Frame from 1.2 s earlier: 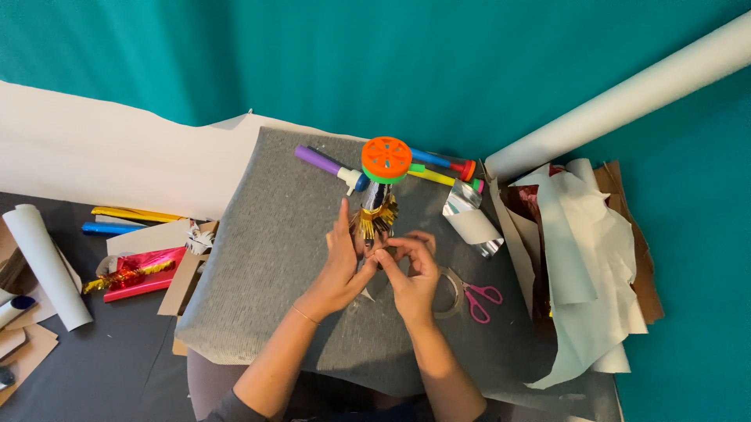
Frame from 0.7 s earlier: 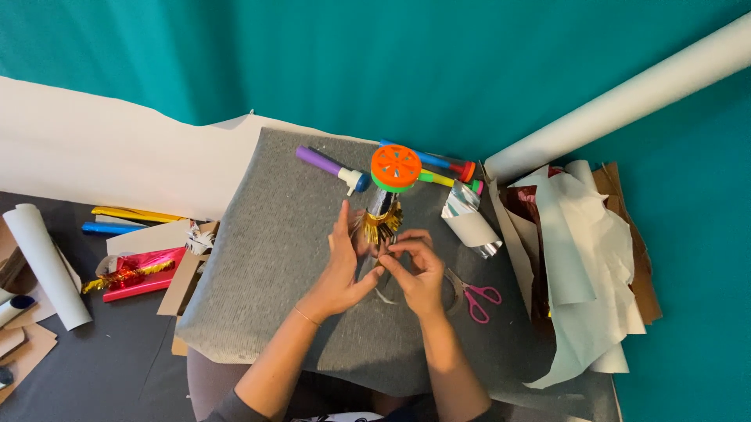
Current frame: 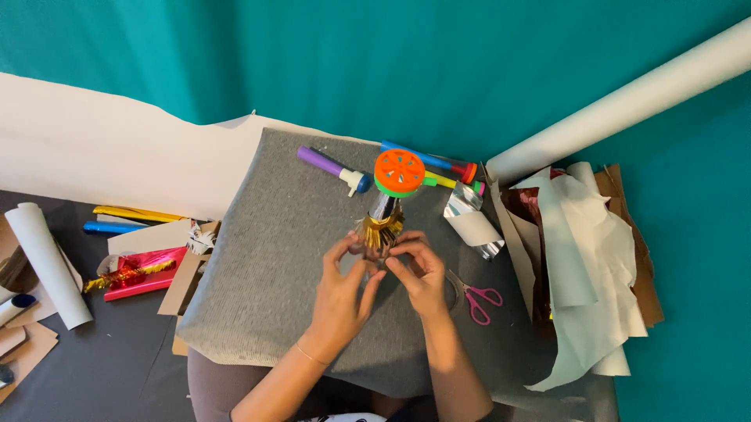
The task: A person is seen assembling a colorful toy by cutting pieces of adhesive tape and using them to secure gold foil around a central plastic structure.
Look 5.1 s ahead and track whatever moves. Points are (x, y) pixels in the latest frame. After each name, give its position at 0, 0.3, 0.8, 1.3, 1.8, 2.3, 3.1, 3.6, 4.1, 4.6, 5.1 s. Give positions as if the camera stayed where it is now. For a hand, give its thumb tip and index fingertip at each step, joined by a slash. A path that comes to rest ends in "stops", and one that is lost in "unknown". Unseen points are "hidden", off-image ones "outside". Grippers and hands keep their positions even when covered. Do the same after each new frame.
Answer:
left hand: (381, 275)/(370, 276) (382, 277)/(372, 278) (375, 276)/(367, 280) (379, 277)/(372, 278) (378, 279)/(371, 280) (378, 280)/(369, 284) (377, 281)/(370, 284) (357, 277)/(355, 279) (346, 262)/(348, 264) (347, 264)/(346, 271) (340, 268)/(344, 242)
right hand: (387, 257)/(391, 250) (387, 256)/(390, 251) (382, 257)/(390, 249) (391, 258)/(391, 255) (391, 257)/(390, 256) (384, 254)/(389, 251) (377, 258)/(408, 220) (379, 256)/(387, 229) (377, 256)/(386, 230) (355, 294)/(404, 235) (379, 309)/(393, 243)

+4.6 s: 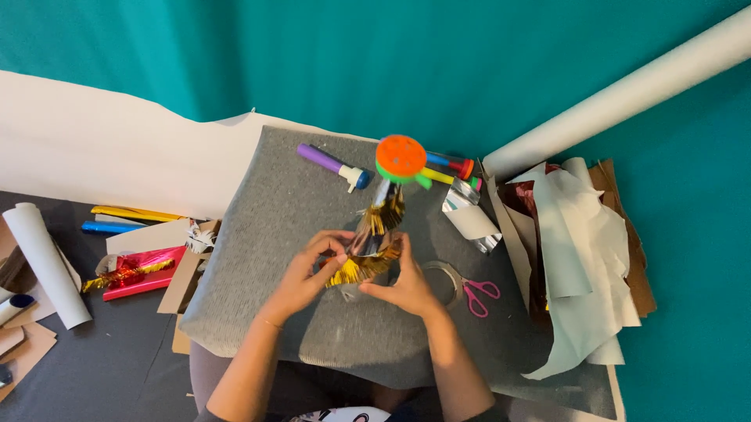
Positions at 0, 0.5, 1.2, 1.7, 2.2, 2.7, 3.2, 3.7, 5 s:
silver toy horn with orange cap and gold fringe: (379, 222) (375, 216) (365, 241) (361, 246) (354, 251) (347, 255) (339, 257) (336, 245) (351, 235)
left hand: (345, 256)/(344, 263) (339, 259)/(342, 234) (376, 278)/(358, 231) (374, 284)/(355, 236) (362, 289)/(354, 246) (362, 284)/(348, 244) (365, 289)/(339, 248) (367, 275)/(336, 232) (368, 258)/(338, 230)
right hand: (353, 286)/(401, 229) (377, 301)/(390, 236) (385, 289)/(399, 264) (389, 272)/(390, 272) (393, 280)/(392, 286) (394, 280)/(392, 281) (380, 283)/(378, 281) (375, 286)/(371, 287) (382, 274)/(376, 274)

